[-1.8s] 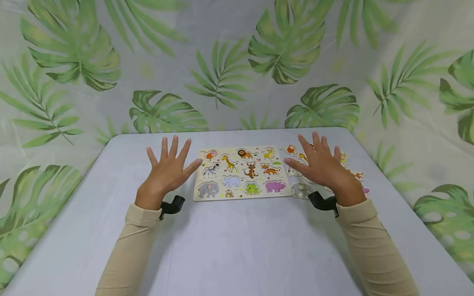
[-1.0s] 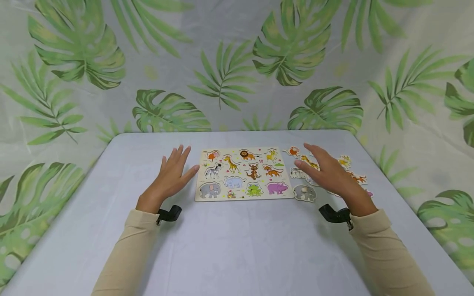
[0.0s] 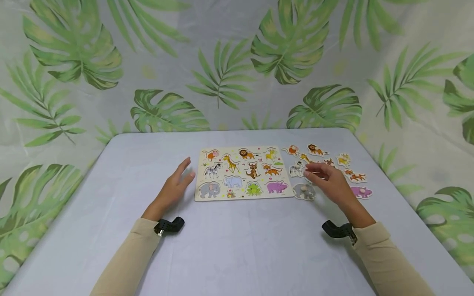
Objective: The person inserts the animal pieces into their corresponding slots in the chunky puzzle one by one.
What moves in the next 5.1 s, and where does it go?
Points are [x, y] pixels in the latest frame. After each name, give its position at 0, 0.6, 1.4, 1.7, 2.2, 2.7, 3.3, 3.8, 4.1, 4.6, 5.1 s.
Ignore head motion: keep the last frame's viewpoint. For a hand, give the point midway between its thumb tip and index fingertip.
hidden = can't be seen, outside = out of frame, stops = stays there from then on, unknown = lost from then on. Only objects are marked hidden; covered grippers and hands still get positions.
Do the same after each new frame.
gray elephant puzzle piece: [304, 192] [304, 192] [304, 192] [304, 192] [303, 191] [303, 191] [303, 191] [303, 190] [304, 189] [301, 186] [296, 184]
left hand: [196, 164] [205, 177] unknown
right hand: [307, 170] [308, 176] [307, 183] [305, 186] [304, 187] [304, 187] [304, 187] [305, 185] [305, 185] [303, 182] [297, 181]

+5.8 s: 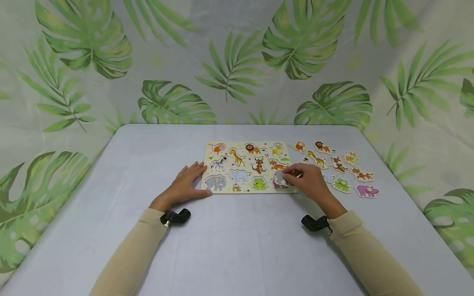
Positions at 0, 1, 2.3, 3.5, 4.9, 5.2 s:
gray elephant puzzle piece: [284, 178] [258, 174] [225, 172] [216, 174] [214, 184] [213, 184]
right hand: [285, 174] [259, 170] [227, 169] [217, 169] [216, 177] [216, 178]

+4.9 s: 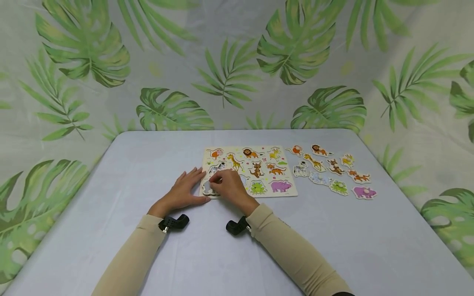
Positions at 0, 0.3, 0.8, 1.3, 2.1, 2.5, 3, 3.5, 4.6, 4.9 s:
right hand: [214, 182] [214, 183] [214, 183] [214, 183] [214, 183] [214, 183] [214, 182] [218, 176] [224, 165] [232, 161]

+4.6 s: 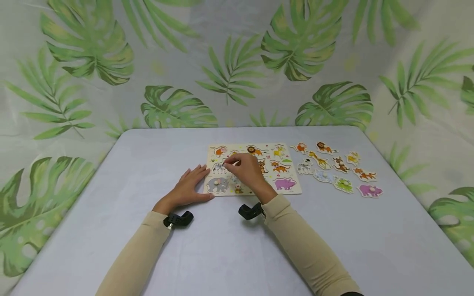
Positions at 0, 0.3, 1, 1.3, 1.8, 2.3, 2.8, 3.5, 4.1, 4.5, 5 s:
right hand: [228, 163] [235, 159] [262, 156] [272, 154] [281, 151] [290, 149] [297, 149] [304, 150] [307, 151] [307, 153] [308, 156]

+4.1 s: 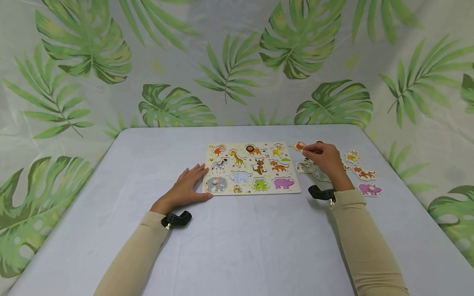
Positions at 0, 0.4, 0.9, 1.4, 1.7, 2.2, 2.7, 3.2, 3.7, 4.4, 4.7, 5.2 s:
right hand: [306, 150] [306, 152] [307, 155] [308, 158] stops

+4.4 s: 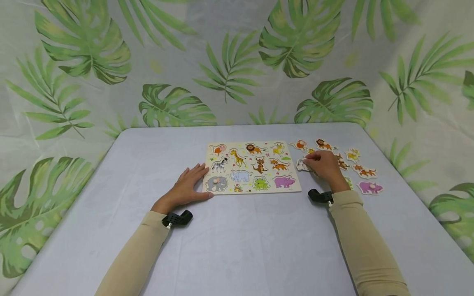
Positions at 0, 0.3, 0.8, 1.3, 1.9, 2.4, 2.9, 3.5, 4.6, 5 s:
zebra puzzle piece: [304, 164] [303, 164] [302, 162] [300, 160] [295, 159] [290, 157] [277, 156] [264, 157] [242, 158] [233, 159]
right hand: [307, 160] [307, 159] [307, 158] [306, 156] [300, 155] [293, 152] [281, 152] [268, 152] [246, 152] [239, 153]

